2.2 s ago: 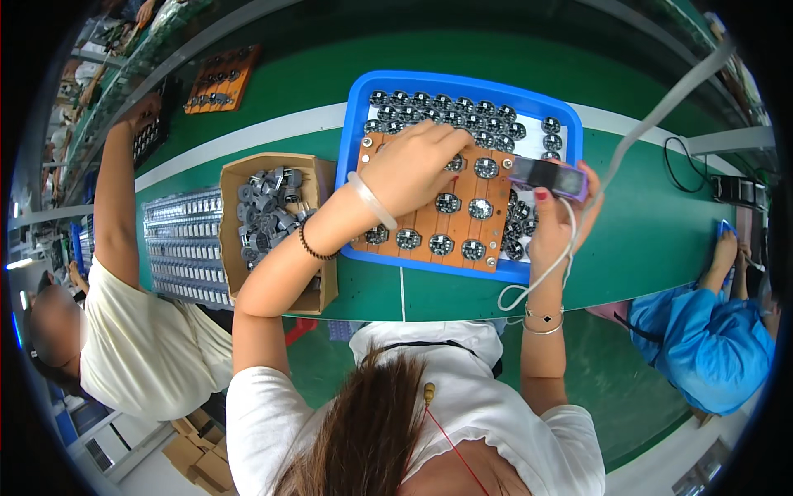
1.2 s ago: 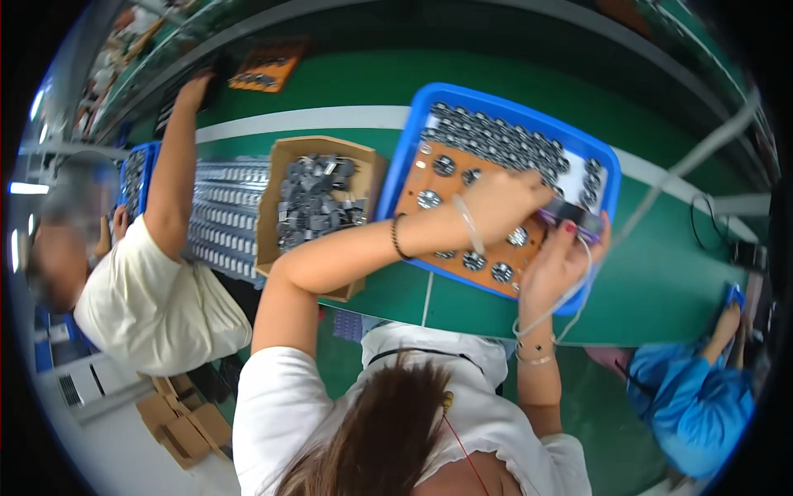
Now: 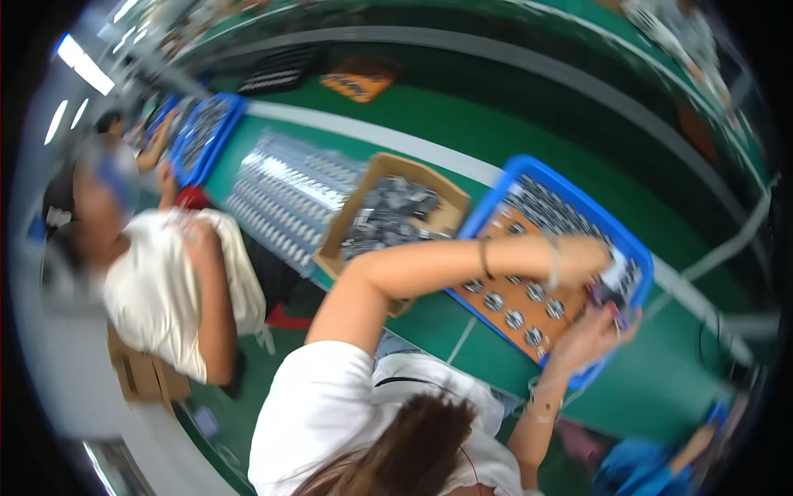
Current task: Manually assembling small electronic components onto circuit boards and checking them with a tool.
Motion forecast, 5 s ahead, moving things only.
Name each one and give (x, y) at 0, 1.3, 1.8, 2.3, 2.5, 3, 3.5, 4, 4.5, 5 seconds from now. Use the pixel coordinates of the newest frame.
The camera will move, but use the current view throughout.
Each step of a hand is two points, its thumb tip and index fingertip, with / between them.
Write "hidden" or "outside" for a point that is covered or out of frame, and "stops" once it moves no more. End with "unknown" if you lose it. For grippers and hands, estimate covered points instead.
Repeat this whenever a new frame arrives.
purple corded tester: (610, 298) (626, 329) (580, 333) (583, 320) (583, 319) (589, 314) (596, 351) (523, 366) (522, 364) (571, 371)
round plug with circuit board: (555, 309) (555, 309) (552, 305) (563, 309) hidden hidden hidden (555, 312) (556, 311) (562, 344)
left hand: (581, 287)/(586, 276) (570, 290)/(575, 282) (538, 313)/(550, 307) (546, 318)/(556, 311) (553, 316)/(556, 311) (553, 316)/(559, 306) (544, 314)/(551, 304) (542, 311)/(546, 307) (542, 312)/(549, 307) (538, 349)/(548, 341)
right hand: (612, 305)/(636, 305) (617, 329)/(643, 327) (560, 336)/(594, 319) (562, 324)/(590, 306) (566, 324)/(592, 306) (571, 319)/(595, 302) (576, 344)/(602, 335) (515, 355)/(535, 360) (515, 354)/(534, 357) (543, 359)/(571, 353)

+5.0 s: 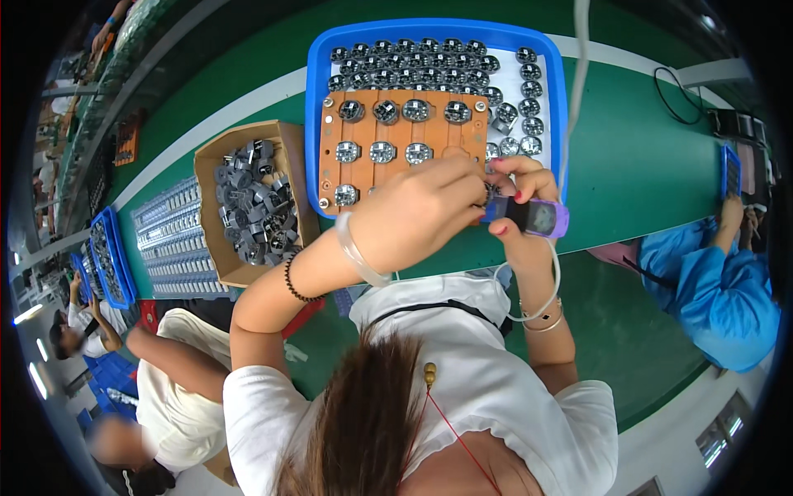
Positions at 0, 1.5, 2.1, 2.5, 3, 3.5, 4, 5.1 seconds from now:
purple corded tester: (529, 216) (512, 205) (512, 200) (509, 218) (517, 201) (491, 195) (491, 200) (506, 178)
round plug with circuit board: (489, 193) (453, 159) stops
round plug with circuit board: hidden hidden hidden hidden hidden (418, 197) (441, 191) (414, 205)
left hand: (470, 215)/(472, 200) (448, 220)/(449, 210) (446, 219)/(452, 216) (463, 229)/(461, 217) (436, 223)/(440, 200) (404, 214)/(405, 209) (430, 214)/(429, 200) (412, 175)/(422, 164)
right hand: (480, 224)/(517, 194) (494, 223)/(510, 185) (487, 223)/(500, 182) (479, 243)/(495, 193) (498, 218)/(517, 180) (469, 215)/(485, 176) (457, 225)/(476, 173) (482, 206)/(506, 149)

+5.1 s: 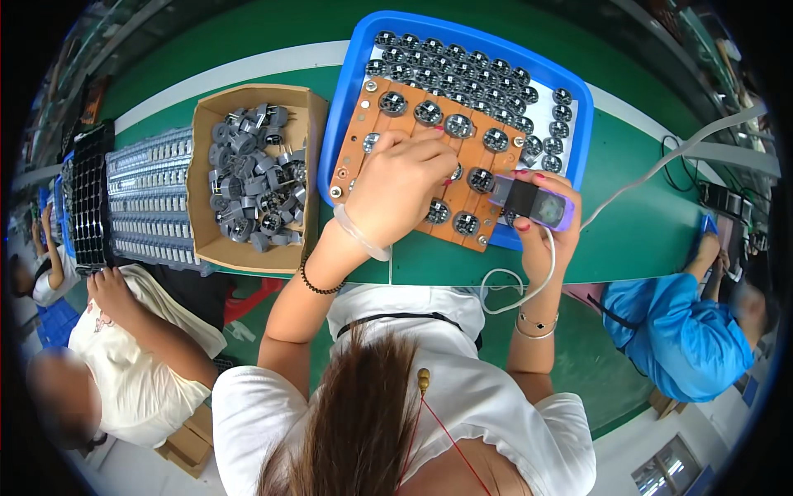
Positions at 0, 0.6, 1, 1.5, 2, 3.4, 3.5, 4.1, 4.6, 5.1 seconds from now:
purple corded tester: (534, 202) (523, 184) (520, 182) (521, 178) (518, 176) (537, 191) (522, 190) (489, 199) (521, 198) (468, 217)
round plug with circuit board: hidden hidden hidden hidden hidden (415, 153) (416, 154) (451, 177) (418, 158) (418, 158)
left hand: (435, 180)/(448, 171) (441, 174)/(449, 171) (438, 173)/(449, 172) (434, 176)/(450, 170) (439, 176)/(451, 171) (397, 169)/(402, 157) (398, 166)/(406, 155) (431, 197)/(438, 185) (394, 190)/(399, 168) (383, 210)/(392, 204)
right hand: (511, 223)/(536, 176) (519, 196)/(534, 165) (518, 194)/(530, 164) (519, 188)/(532, 159) (514, 184)/(528, 156) (517, 209)/(540, 168) (501, 212)/(527, 167) (455, 217)/(486, 170) (495, 221)/(527, 174) (436, 240)/(466, 192)

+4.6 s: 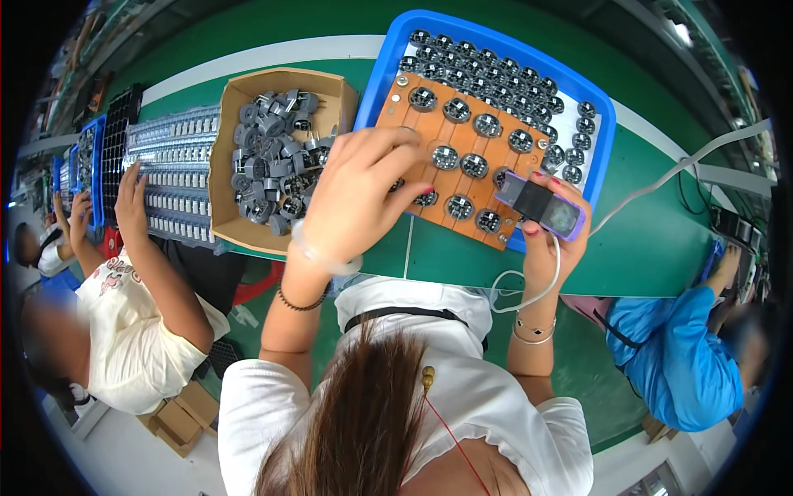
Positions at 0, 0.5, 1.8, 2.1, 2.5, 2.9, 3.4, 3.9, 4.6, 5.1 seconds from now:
purple corded tester: (541, 206) (488, 219) (492, 239) (491, 234) (509, 230) (494, 230) (489, 222) (491, 219) (493, 215) (471, 238)
round plug with circuit board: (425, 196) (425, 194) (456, 209) (441, 207) (426, 194) stops
round plug with circuit board: (395, 185) (395, 185) (395, 185) (393, 184) (391, 184) (395, 183) (396, 182) (392, 180) (399, 185) (432, 212)
left hand: (418, 186)/(424, 164) (404, 204)/(413, 199) (445, 233)/(450, 220) (421, 221)/(423, 214) (381, 198)/(392, 176) (373, 189)/(383, 183) (374, 187)/(385, 181) (373, 187)/(380, 186) (382, 190)/(387, 183) (424, 242)/(425, 223)
right hand: (514, 225)/(549, 183) (455, 239)/(489, 194) (454, 267)/(496, 213) (454, 263)/(497, 212) (476, 258)/(516, 205) (459, 253)/(502, 204) (455, 234)/(494, 198) (457, 239)/(497, 194) (457, 226)/(498, 191) (435, 265)/(472, 210)

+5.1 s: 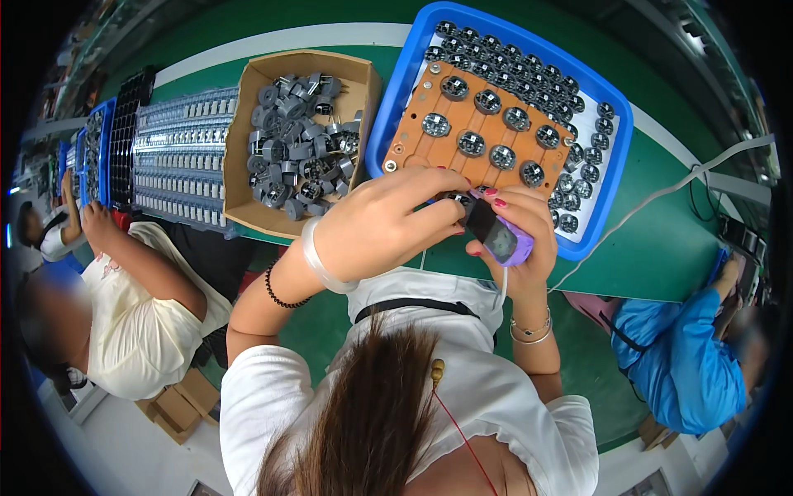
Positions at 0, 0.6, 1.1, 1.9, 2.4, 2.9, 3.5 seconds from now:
purple corded tester: (494, 231) (499, 230) (514, 220) (515, 208) (513, 204) stops
round plug with circuit board: (458, 202) (454, 197) (431, 181) (416, 169) stops
left hand: (447, 232)/(450, 213) (443, 225)/(445, 207) (420, 204)/(427, 193) (418, 131)/(434, 124) (413, 135)/(433, 129) (418, 131)/(434, 128) (416, 141)/(436, 134)
right hand: (457, 255)/(498, 202) (458, 255)/(501, 202) (473, 245)/(521, 194) (481, 227)/(523, 186) (481, 221)/(520, 181) (473, 214)/(516, 180) (473, 213)/(515, 179)

